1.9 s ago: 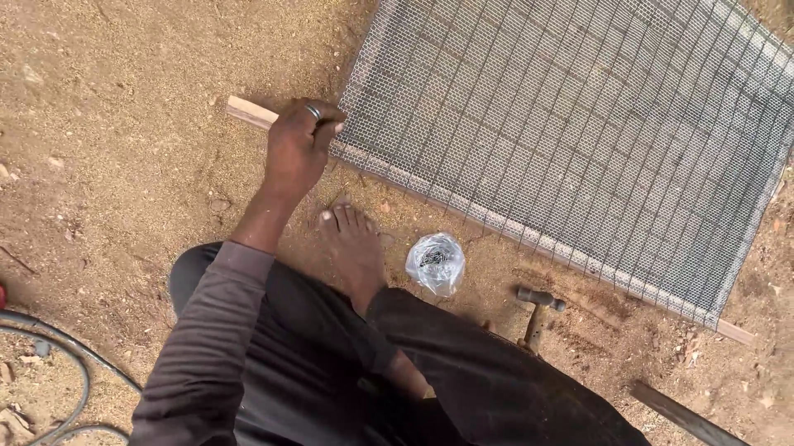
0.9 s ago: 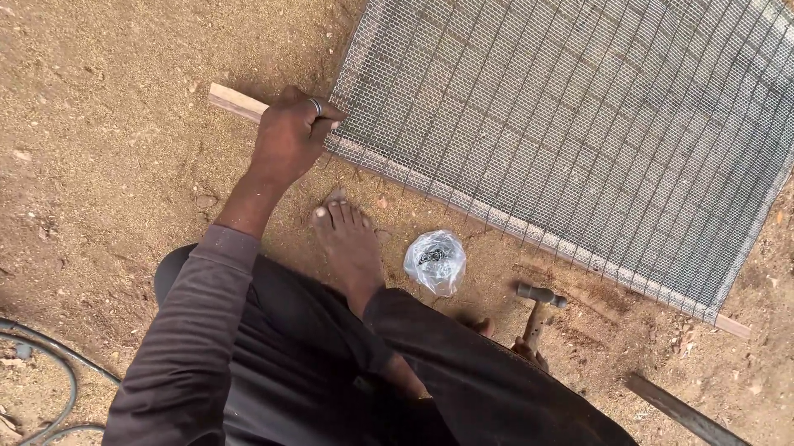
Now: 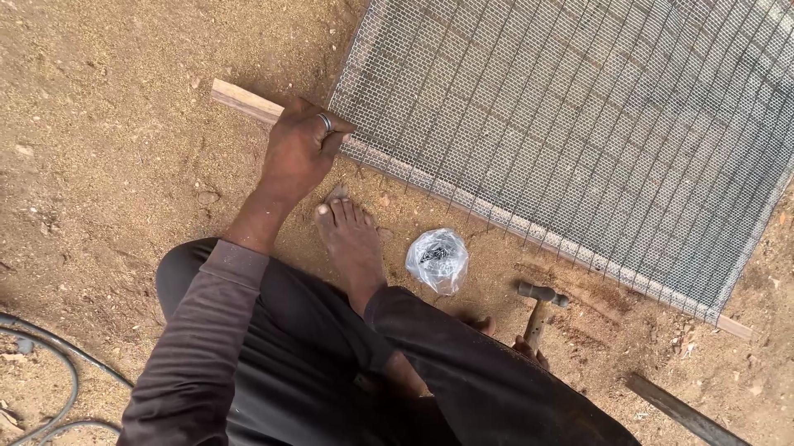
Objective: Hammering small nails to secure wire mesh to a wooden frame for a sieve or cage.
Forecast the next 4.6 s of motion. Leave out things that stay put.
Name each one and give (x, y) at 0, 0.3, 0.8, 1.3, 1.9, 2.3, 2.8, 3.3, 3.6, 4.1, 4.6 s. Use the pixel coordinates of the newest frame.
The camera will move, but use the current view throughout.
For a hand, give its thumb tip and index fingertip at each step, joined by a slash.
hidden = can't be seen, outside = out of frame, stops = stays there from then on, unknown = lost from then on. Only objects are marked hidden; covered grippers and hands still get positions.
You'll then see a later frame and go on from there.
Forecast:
ball-peen hammer with wooden handle: (536, 315) (537, 316) (537, 317) (519, 279) (395, 154) (388, 150) (420, 168) (414, 169) (410, 163) (419, 161) (432, 170)
left hand: (347, 135)/(351, 131) (344, 135)/(348, 133) (340, 148)/(349, 134) (343, 138)/(346, 115) (349, 139)/(326, 91) (350, 138)/(325, 89) (316, 126)/(291, 93) (338, 114)/(320, 110) (333, 109)/(329, 116) (344, 113)/(341, 96) (342, 113)/(341, 112)
right hand: (345, 244)/(326, 207) (340, 240)/(324, 208) (334, 233)/(323, 206) (423, 274)/(417, 249) (390, 211)/(396, 201) (393, 208)/(407, 201) (415, 225)/(418, 225) (409, 225)/(412, 227) (404, 220)/(411, 217) (403, 219)/(413, 212) (412, 216)/(422, 204)

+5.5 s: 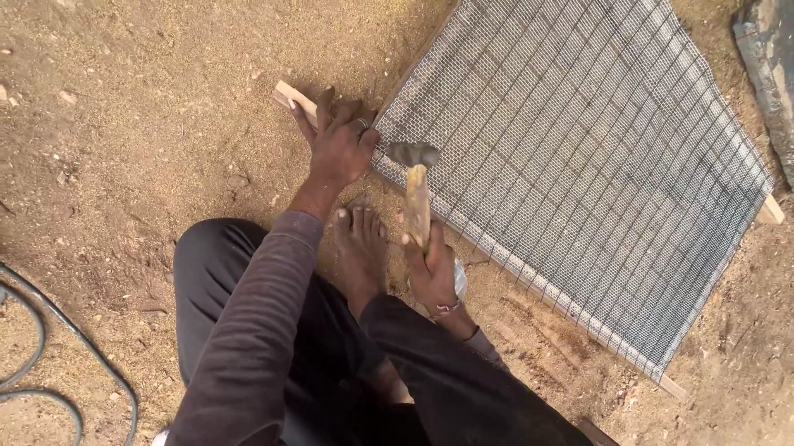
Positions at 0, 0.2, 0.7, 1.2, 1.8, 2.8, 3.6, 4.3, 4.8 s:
ball-peen hammer with wooden handle: (417, 191) (415, 195) (409, 196) (424, 211) (429, 207) (407, 186) (525, 350) (510, 350) (509, 350)
left hand: (374, 133)/(372, 122) (373, 135)/(372, 126) (377, 136)/(374, 126) (372, 134)/(372, 119) (371, 131)/(370, 116) (370, 139)/(369, 125) (432, 311)/(434, 305) (421, 318)/(423, 312) (430, 314)/(434, 305)
right hand: (403, 236)/(412, 227) (412, 238)/(423, 223) (394, 234)/(402, 230) (411, 242)/(414, 231) (412, 236)/(422, 219) (405, 230)/(414, 222) (504, 390)/(504, 380) (491, 389)/(499, 379) (489, 390)/(497, 378)

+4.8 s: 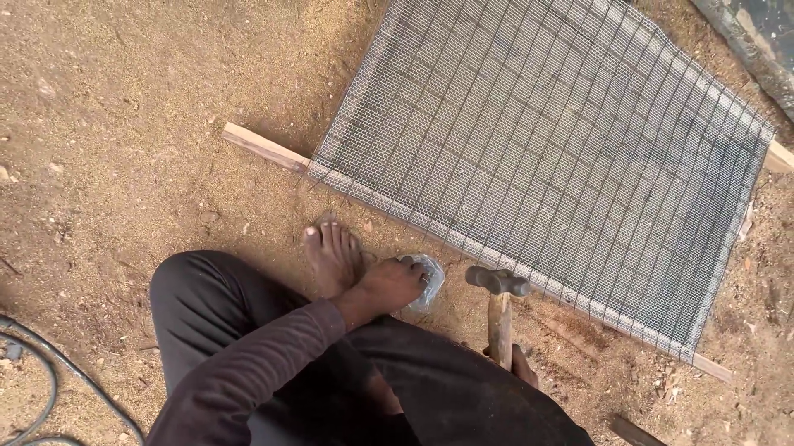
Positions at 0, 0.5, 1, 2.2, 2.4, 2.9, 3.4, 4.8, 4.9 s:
ball-peen hammer with wooden handle: (500, 317) (495, 316) (490, 305) (488, 253) (476, 237) (389, 122) (374, 121) (388, 125) (380, 129)
left hand: (410, 290)/(414, 281) (416, 286)/(425, 272) (394, 264)/(400, 254) (341, 91)/(342, 95) (340, 90)/(342, 94) (334, 96)/(331, 57) (333, 97)/(323, 48) (332, 67)/(338, 64) (328, 92)/(325, 90)
right hand: (485, 359)/(494, 348) (478, 357)/(488, 345) (476, 341)/(479, 339) (479, 289)/(471, 286) (469, 275)/(460, 269) (382, 175)/(384, 170) (366, 164)/(377, 164) stops

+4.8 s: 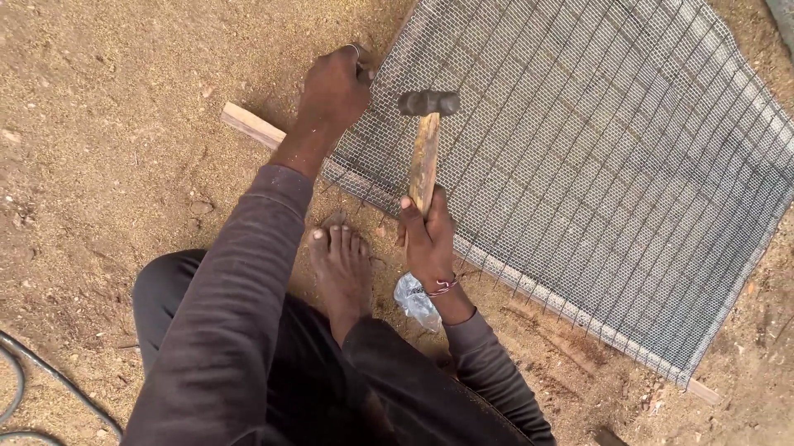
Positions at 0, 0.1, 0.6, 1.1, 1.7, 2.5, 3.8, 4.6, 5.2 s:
ball-peen hammer with wooden handle: (424, 149) (413, 149) (402, 131) (438, 148) (423, 130) (425, 120) (389, 149) (571, 343) (552, 334)
left hand: (364, 70)/(370, 66) (356, 98)/(352, 93) (346, 150)/(334, 149) (343, 149)/(332, 150) (340, 147)/(334, 151) (340, 152)/(331, 156) (345, 151)/(330, 159) (403, 305)/(408, 293) (406, 301)/(421, 291)
right hand: (406, 197)/(408, 198) (399, 193)/(403, 189) (386, 184)/(393, 188) (399, 190)/(402, 182) (400, 182)/(400, 187) (408, 171)/(414, 163) (395, 191)/(411, 188) (543, 372)/(537, 366) (525, 364)/(519, 363)

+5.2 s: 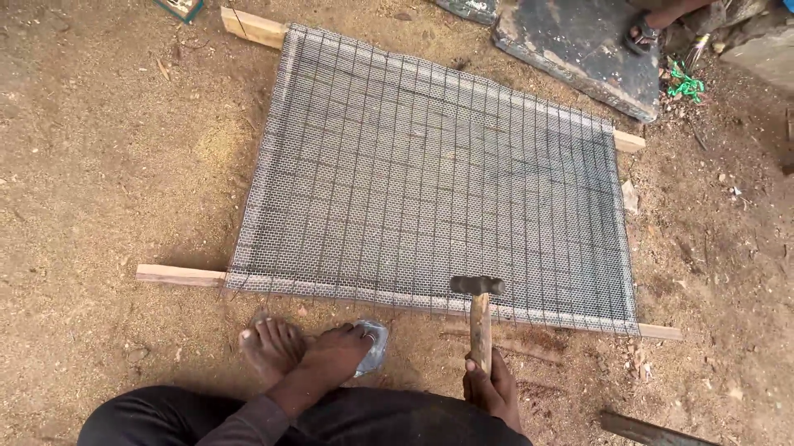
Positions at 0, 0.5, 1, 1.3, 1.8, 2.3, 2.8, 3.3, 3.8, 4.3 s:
ball-peen hammer with wooden handle: (480, 322) (494, 308) (481, 282) (483, 283) (489, 282) (489, 280) (481, 270) (372, 151) (305, 167) (312, 162)
small metal nail: hidden (336, 280) (266, 172) (264, 173) (271, 166) (279, 155) (277, 156) (274, 157) (272, 157) hidden
left hand: (355, 355)/(367, 340) (329, 282)/(333, 275) (257, 174)/(261, 166) (257, 173)/(266, 167) (265, 163)/(270, 161) (271, 152)/(277, 149) (273, 154)/(275, 151) (264, 161)/(265, 126) (267, 162)/(253, 116) (264, 168)/(251, 117)
right hand: (469, 360)/(467, 362) (481, 346)/(475, 344) (472, 321)/(466, 317) (474, 321)/(467, 311) (480, 319)/(471, 312) (479, 316)/(472, 311) (474, 307)/(465, 303) (377, 199)/(373, 198) (304, 200)/(314, 208) (310, 196)/(317, 202)

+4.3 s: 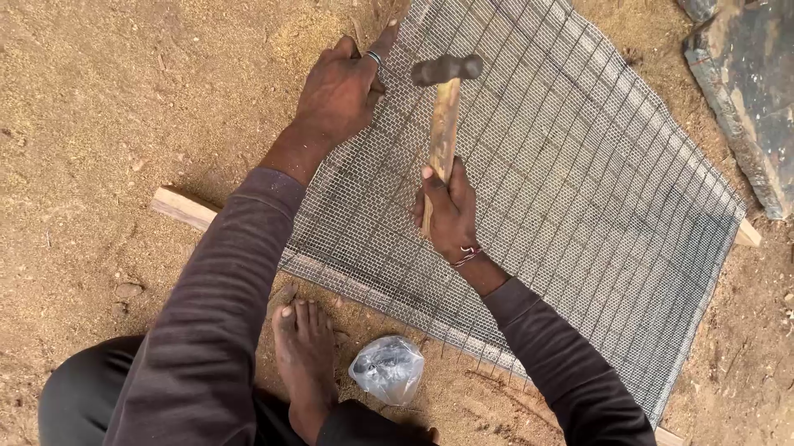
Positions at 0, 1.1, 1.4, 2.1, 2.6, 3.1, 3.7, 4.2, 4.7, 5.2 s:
ball-peen hammer with wooden handle: (443, 121) (458, 111) (464, 102) (433, 111) (443, 98) (409, 118) (430, 118) (457, 110) (393, 126) (469, 218)
left hand: (371, 98)/(385, 24) (369, 83)/(363, 80) (367, 92)/(357, 95) (365, 86)/(357, 94) (368, 88)/(358, 95) (365, 85)/(355, 91) (366, 84)/(356, 93) (360, 86)/(353, 95) (358, 83)/(356, 89) (369, 100)/(364, 90)
right hand: (425, 165)/(424, 171) (431, 158)/(429, 160) (433, 151)/(431, 155) (413, 155)/(413, 163) (413, 147)/(415, 156) (398, 158)/(400, 165) (446, 127)/(439, 143) (417, 161)/(426, 159) (397, 175)/(413, 175) (470, 266)/(467, 271)

